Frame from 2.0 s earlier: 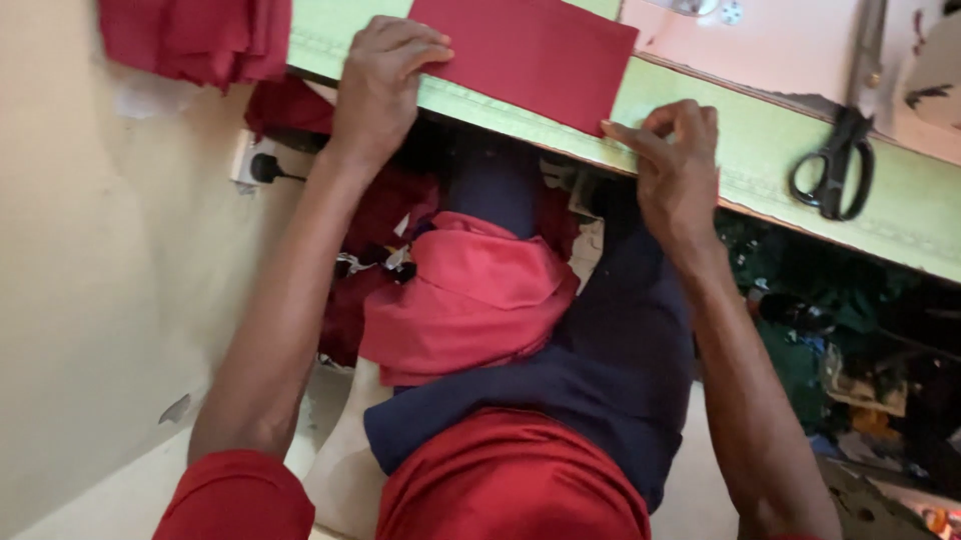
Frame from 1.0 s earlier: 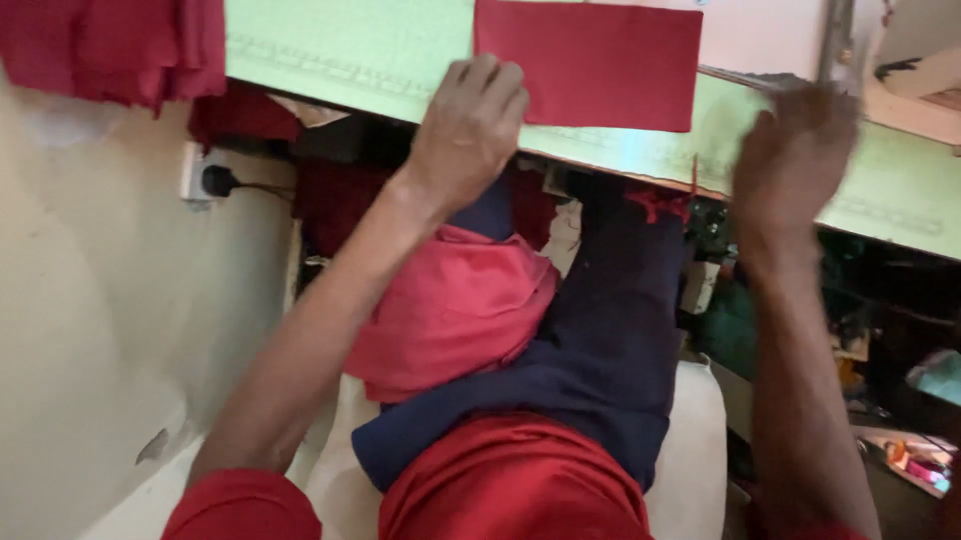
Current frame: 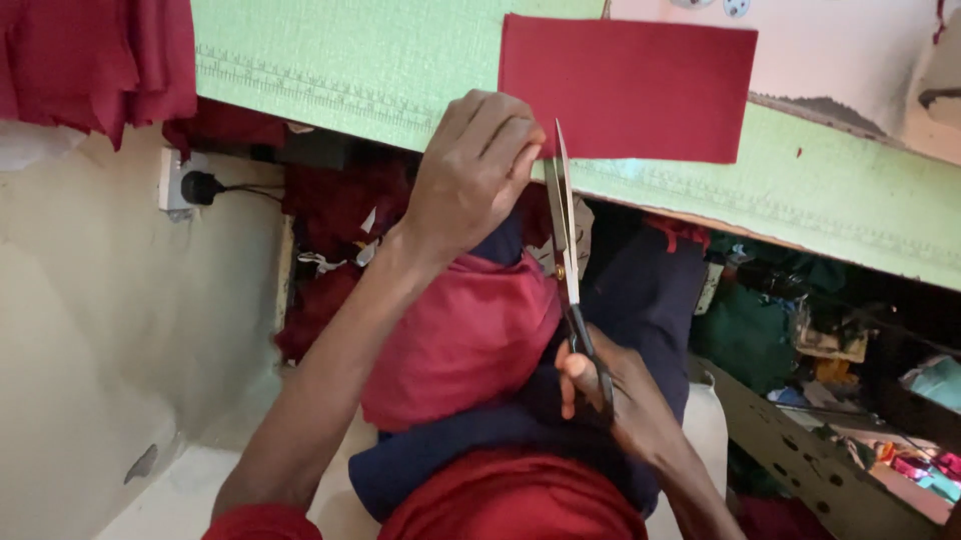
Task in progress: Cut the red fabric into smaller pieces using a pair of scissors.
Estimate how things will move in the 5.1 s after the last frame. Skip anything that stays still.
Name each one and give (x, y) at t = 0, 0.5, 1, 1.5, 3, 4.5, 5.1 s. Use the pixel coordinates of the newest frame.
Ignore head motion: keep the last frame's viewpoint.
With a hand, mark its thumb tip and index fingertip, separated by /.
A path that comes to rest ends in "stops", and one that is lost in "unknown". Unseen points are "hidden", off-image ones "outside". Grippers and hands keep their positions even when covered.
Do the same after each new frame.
black-handled scissors: (568, 273) (567, 243) (562, 245) (549, 204) (599, 301) (593, 232) (588, 207)
folded red fabric piece: (628, 89) (636, 85) (631, 85) (621, 94) (467, 22) (496, 67) (502, 78)
left hand: (538, 133)/(536, 135) (535, 129)/(534, 128) (526, 128)/(528, 131) (525, 144)/(521, 138) (507, 59)/outside (559, 135)/(553, 30) (560, 149)/(558, 44)
right hand: (570, 354)/(562, 372) (558, 338)/(559, 355) (554, 328)/(556, 355) (545, 287)/(547, 320) (611, 378)/(598, 406) (561, 320)/(598, 329) (557, 298)/(593, 316)

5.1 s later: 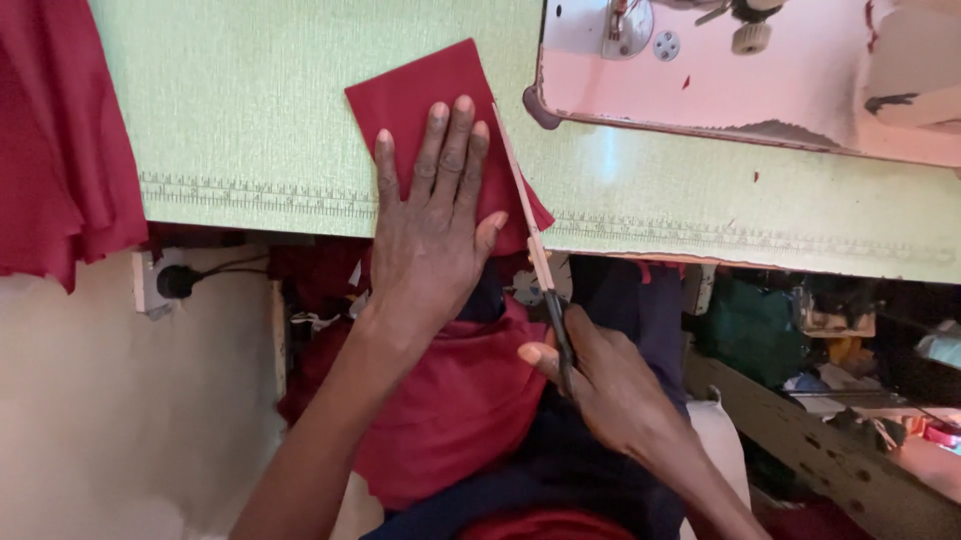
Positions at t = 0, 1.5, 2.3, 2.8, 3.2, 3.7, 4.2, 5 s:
black-handled scissors: (539, 261) (521, 256) (585, 242) (596, 220) (831, 185) stops
folded red fabric piece: (443, 147) (424, 154) (452, 192) (452, 196) (418, 126) (369, 107) (380, 82) outside
left hand: (507, 206)/(485, 118) (460, 66)/(457, 29) (481, 111)/(458, 60) (479, 122)/(423, 17) (446, 0)/outside (616, 295)/(634, 223) (369, 190)/(364, 174) outside
right hand: (526, 348)/(565, 360) (512, 336)/(516, 374) (579, 347)/(634, 314) (597, 319)/(662, 298) (770, 249)/(789, 280) (697, 71)/outside (485, 281)/(493, 261) outside

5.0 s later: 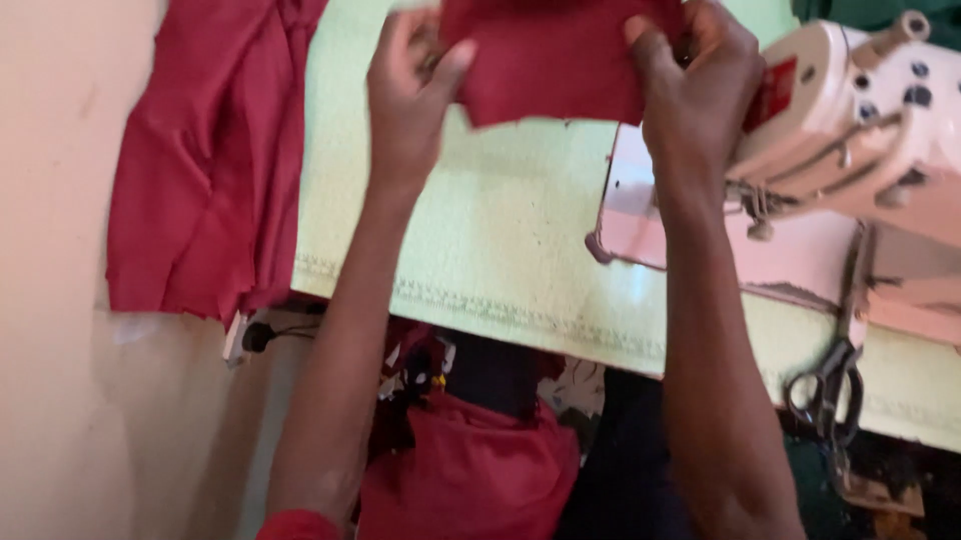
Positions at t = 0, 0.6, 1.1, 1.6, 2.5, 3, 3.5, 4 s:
folded red fabric piece: (553, 57) (567, 30) (536, 35) hidden hidden hidden hidden hidden
long red fabric strip: hidden hidden hidden hidden outside outside (528, 336) (527, 313)
left hand: (470, 48)/(450, 46) (538, 2)/outside (481, 28)/outside (471, 331)/(469, 290) outside (502, 525)/(494, 509) unknown
right hand: (636, 24)/(651, 54) (620, 3)/outside (593, 74)/(617, 30) (588, 411)/(574, 398) outside outside (584, 506)/(572, 504) (570, 495)/(567, 458)

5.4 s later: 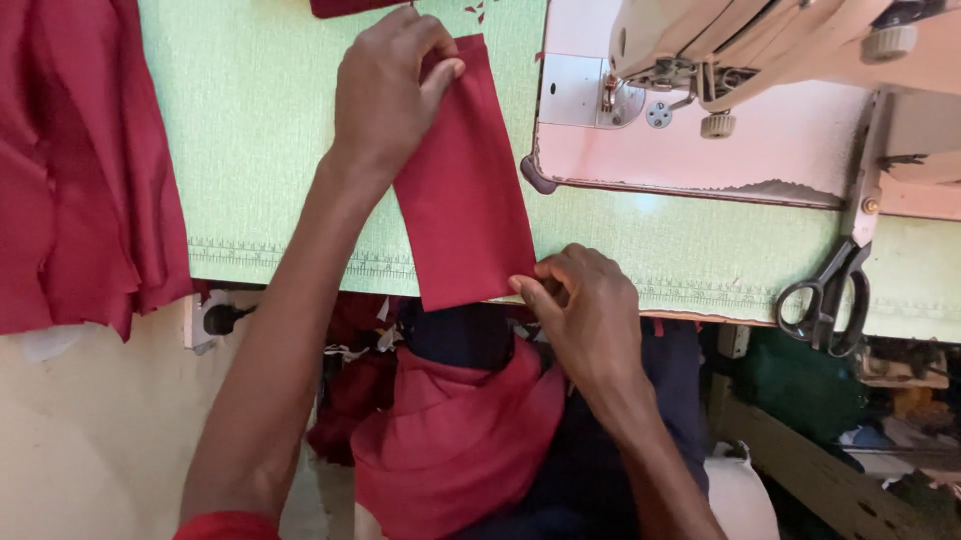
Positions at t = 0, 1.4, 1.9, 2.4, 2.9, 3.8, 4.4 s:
black-handled scissors: (866, 210) (866, 210) (866, 210) (866, 210) (866, 210) (866, 210) (851, 227)
long red fabric strip: (463, 180) (489, 176) (450, 198) (430, 213) (434, 218) (428, 210) (548, 217)
right hand: (513, 279)/(539, 286) (526, 279)/(508, 249) (579, 248)/(550, 236) (567, 237)/(533, 234) (576, 235)/(537, 238) (571, 237)/(544, 242) (788, 273)/(844, 271)

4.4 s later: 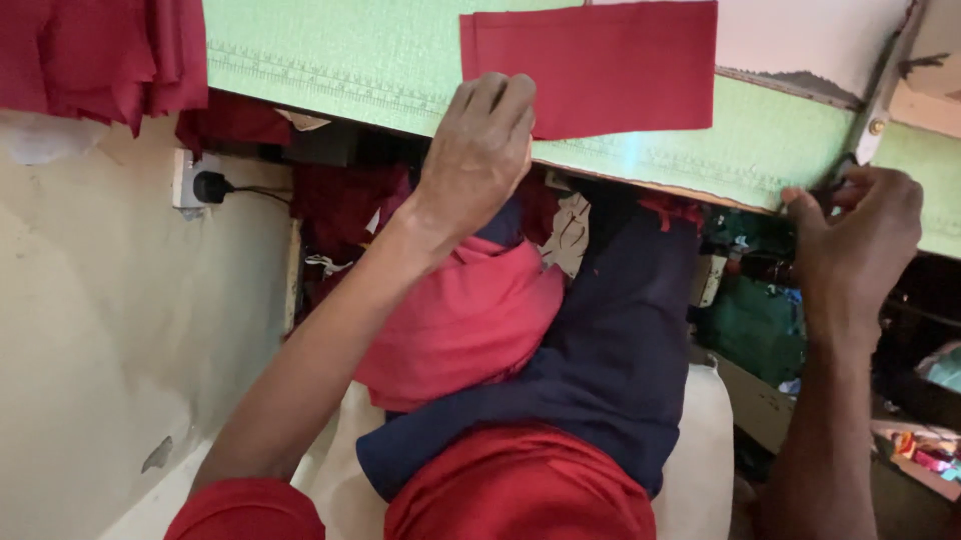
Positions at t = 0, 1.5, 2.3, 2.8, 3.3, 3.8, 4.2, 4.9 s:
black-handled scissors: (872, 131) (568, 227) (546, 209) (539, 178) (531, 152) (643, 190) (680, 247) (668, 242)
long red fabric strip: (593, 71) (608, 75) (599, 83) (595, 83) (600, 86) (627, 70) (596, 45) (461, 37)
left hand: (517, 111)/(525, 110) (524, 118)/(510, 125) (518, 120)/(508, 129) (518, 122)/(509, 129) (515, 125)/(507, 132) (555, 198)/(527, 199) (583, 82)/outside (524, 101)/(509, 13)
right hand: (794, 189)/(850, 185) (565, 325)/(572, 350) (580, 301)/(556, 323) (560, 269)/(559, 300) (554, 241)/(551, 282) (639, 288)/(620, 313) (657, 325)/(632, 351) (643, 328)/(628, 365)

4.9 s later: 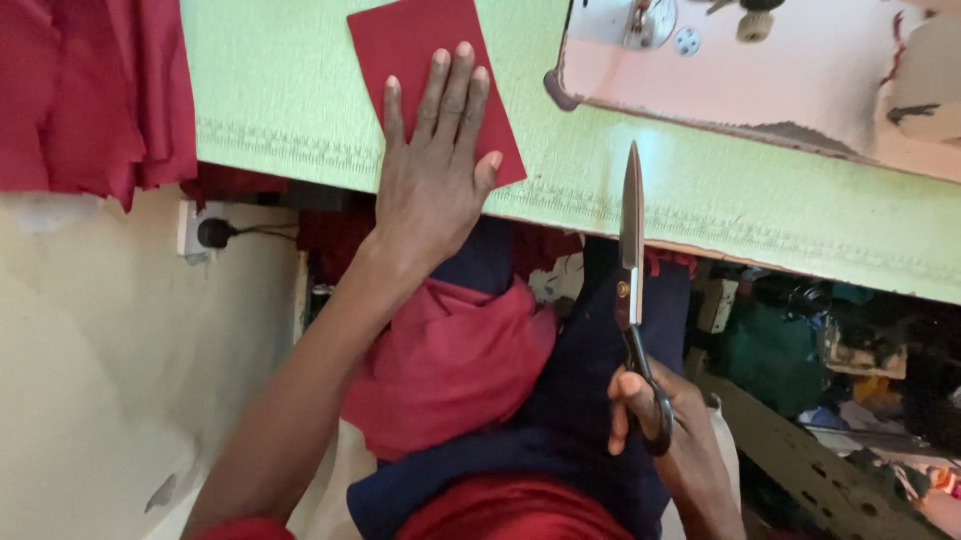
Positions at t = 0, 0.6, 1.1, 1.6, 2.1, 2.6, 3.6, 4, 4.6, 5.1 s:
black-handled scissors: (629, 291) (545, 263) (547, 241) (548, 249) (537, 212) (545, 226) (577, 230) (588, 194) (575, 186) (783, 190)
long red fabric strip: (432, 93) (434, 96) (433, 97) (439, 97) (442, 91) (447, 98) (421, 113) (448, 127) (462, 140) (438, 85)
left hand: (501, 146)/(481, 66) (510, 147)/(483, 69) (511, 151)/(483, 76) (511, 157)/(488, 73) (509, 165)/(480, 79) (512, 167)/(484, 82) (448, 12)/(447, 4) (482, 58)/(471, 18) (497, 79)/outside outside
right hand: (621, 368)/(610, 403) (529, 371)/(573, 372) (535, 360)/(580, 359) (540, 362)/(577, 382) (521, 337)/(578, 337) (546, 336)/(577, 378) (568, 342)/(605, 346) (583, 309)/(641, 286) (577, 301)/(640, 287) (734, 275)/(722, 318)

